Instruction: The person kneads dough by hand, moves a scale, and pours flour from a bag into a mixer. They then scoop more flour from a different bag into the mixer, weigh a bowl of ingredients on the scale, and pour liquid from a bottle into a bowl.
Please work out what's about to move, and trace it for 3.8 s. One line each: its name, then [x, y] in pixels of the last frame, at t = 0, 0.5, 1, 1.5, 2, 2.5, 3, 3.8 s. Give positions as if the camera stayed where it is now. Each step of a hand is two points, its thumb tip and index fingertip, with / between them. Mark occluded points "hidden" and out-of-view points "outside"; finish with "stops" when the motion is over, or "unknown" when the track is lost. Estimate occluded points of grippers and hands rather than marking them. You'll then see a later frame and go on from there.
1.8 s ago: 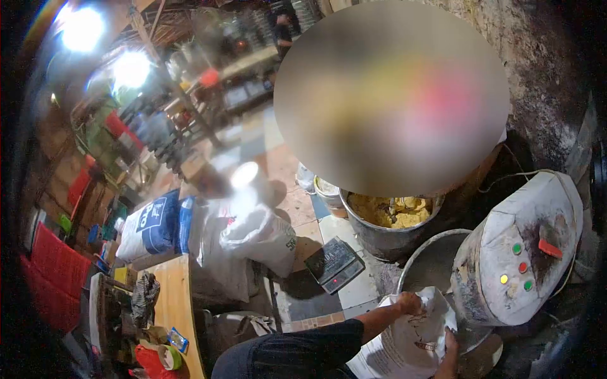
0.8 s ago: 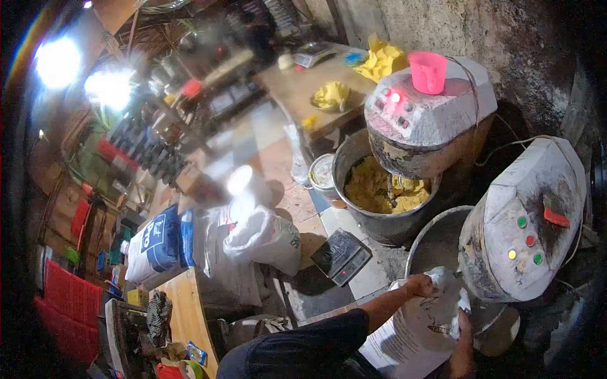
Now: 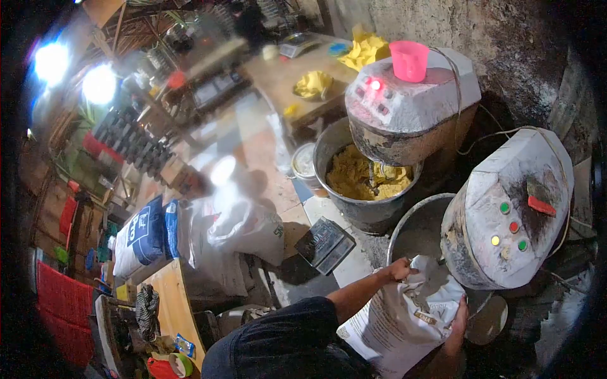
left hand: [419, 269]/[416, 269] [420, 264]/[423, 266] [417, 287]/[415, 286] [402, 281]/[409, 261] [401, 245]/[404, 256] [398, 256]/[404, 259] stops
right hand: [464, 293]/[455, 293] [478, 304]/[468, 299] [471, 302]/[458, 299] [478, 320]/[470, 313] [477, 325]/[473, 317] [476, 326]/[473, 316] [468, 338]/[479, 327] [478, 319]/[471, 315]

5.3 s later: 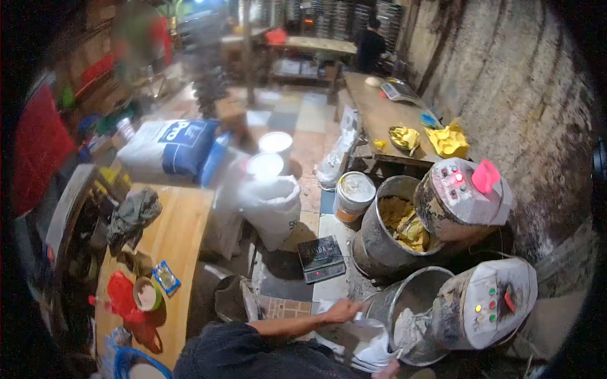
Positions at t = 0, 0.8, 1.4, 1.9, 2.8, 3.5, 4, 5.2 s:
white Falcon flour sack: [356, 341] [302, 272] [289, 248] [270, 253] [310, 232] [291, 252] [283, 266] [326, 212]
left hand: [364, 301]/[353, 312] [267, 276]/[266, 289] [243, 250]/[247, 268] [227, 260]/[233, 275] [264, 253]/[270, 265] [249, 268]/[253, 282] [245, 298]/[242, 303] [285, 204]/[289, 214]
right hand: [402, 351]/[394, 347] [341, 257]/[337, 264] [313, 227]/[315, 239] [292, 237]/[297, 247] [320, 212]/[325, 222] [312, 230]/[303, 228] [299, 237]/[301, 244] [349, 203]/[347, 209]

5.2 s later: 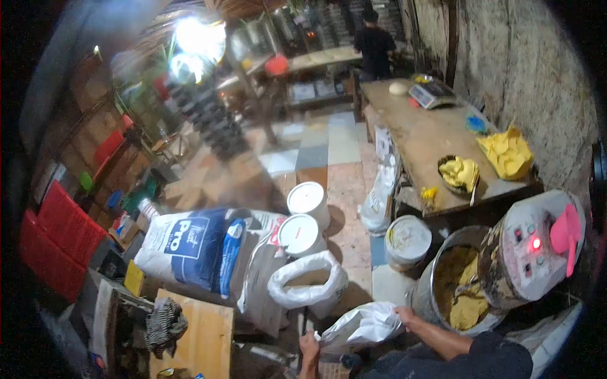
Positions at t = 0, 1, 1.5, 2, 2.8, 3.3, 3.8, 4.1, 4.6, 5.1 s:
white Falcon flour sack: [362, 327] [377, 323] [374, 318] [374, 314] [375, 319] [374, 322] [369, 324] [375, 321] [374, 321] [370, 329]
left hand: [309, 327]/[317, 338] [332, 318]/[336, 327] [331, 311]/[338, 322] [335, 304]/[339, 315] [355, 323]/[341, 322] [343, 329]/[329, 324] [334, 338]/[328, 346] [349, 334]/[332, 321] [338, 328]/[327, 323] [322, 353]/[325, 345]
right hand: [393, 307]/[391, 312] [406, 303]/[405, 310] [404, 302]/[404, 309] [400, 304]/[401, 307] [401, 306]/[403, 309] [403, 310]/[407, 308] [398, 304]/[401, 303] [405, 304]/[407, 307] [403, 309]/[405, 310] [402, 312]/[403, 312]

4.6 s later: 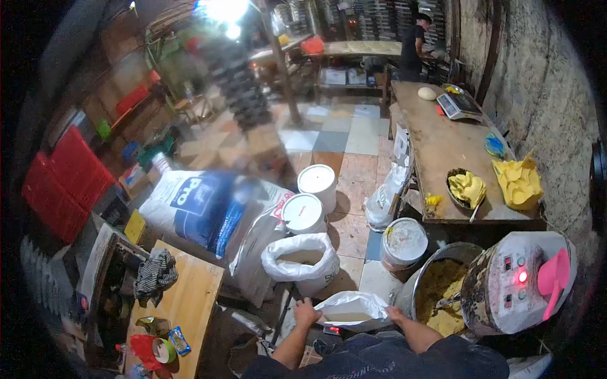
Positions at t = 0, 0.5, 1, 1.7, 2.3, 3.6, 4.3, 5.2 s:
white Falcon flour sack: [353, 311] [350, 313] [354, 311] [351, 310] [354, 311] [363, 302] stops
left hand: [317, 308]/[308, 301] [295, 328]/[300, 321] [324, 310]/[320, 309] [320, 324]/[309, 322] [319, 330]/[314, 329] [326, 331]/[317, 331] [314, 323]/[310, 320] [312, 312]/[308, 311]
right hand: [383, 306]/[385, 308] [381, 309]/[382, 310] [382, 304]/[385, 305] [377, 309]/[383, 307] [388, 307]/[389, 306] [388, 284]/[392, 285] [383, 291]/[394, 279] [405, 298]/[408, 294]

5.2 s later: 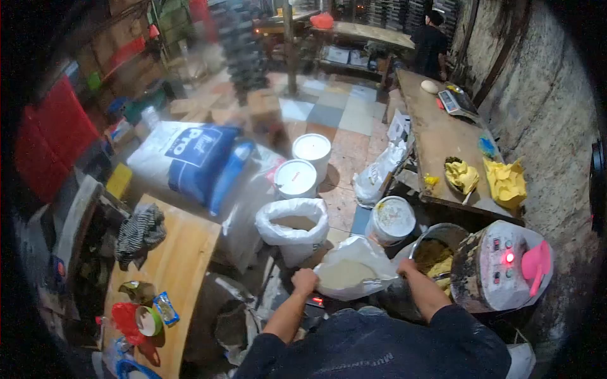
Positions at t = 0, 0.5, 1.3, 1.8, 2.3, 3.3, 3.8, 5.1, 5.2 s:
left hand: [314, 275]/[309, 275] [320, 253]/[314, 251] [314, 304]/[313, 293] outside outside outside outside unknown
right hand: [400, 269]/[402, 265] [399, 278]/[402, 274] [394, 265]/[400, 259] [389, 265]/[400, 246] [336, 305]/[344, 286] [306, 331]/[301, 321] outside outside outside

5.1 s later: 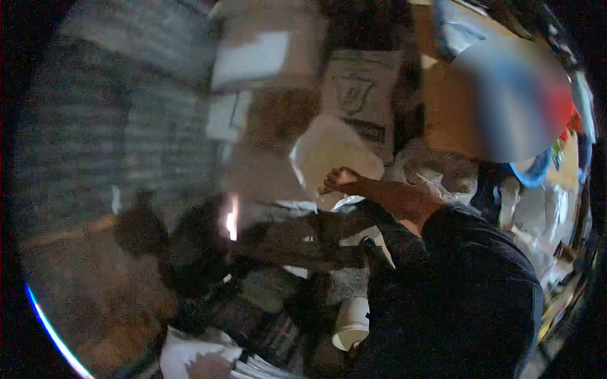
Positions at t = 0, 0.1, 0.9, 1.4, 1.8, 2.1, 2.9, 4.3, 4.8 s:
white flour scoop: [322, 159] [327, 155] [514, 332] [469, 377] outside [481, 366] [529, 265] [538, 289] [532, 310]
left hand: [298, 319]/[301, 325] [297, 305]/[299, 311] [410, 239]/[400, 241] [453, 231]/[448, 230] [493, 238]/[489, 234] [516, 258]/[518, 250] [547, 271]/[553, 262] [530, 253]/[538, 242] [519, 232]/[521, 220]
right hand: [336, 167]/[330, 167] [344, 175]/[336, 169] [505, 335]/[502, 340] outside outside [477, 375]/outside [527, 266]/[526, 268] [534, 297]/[533, 298] [526, 317]/[525, 317]

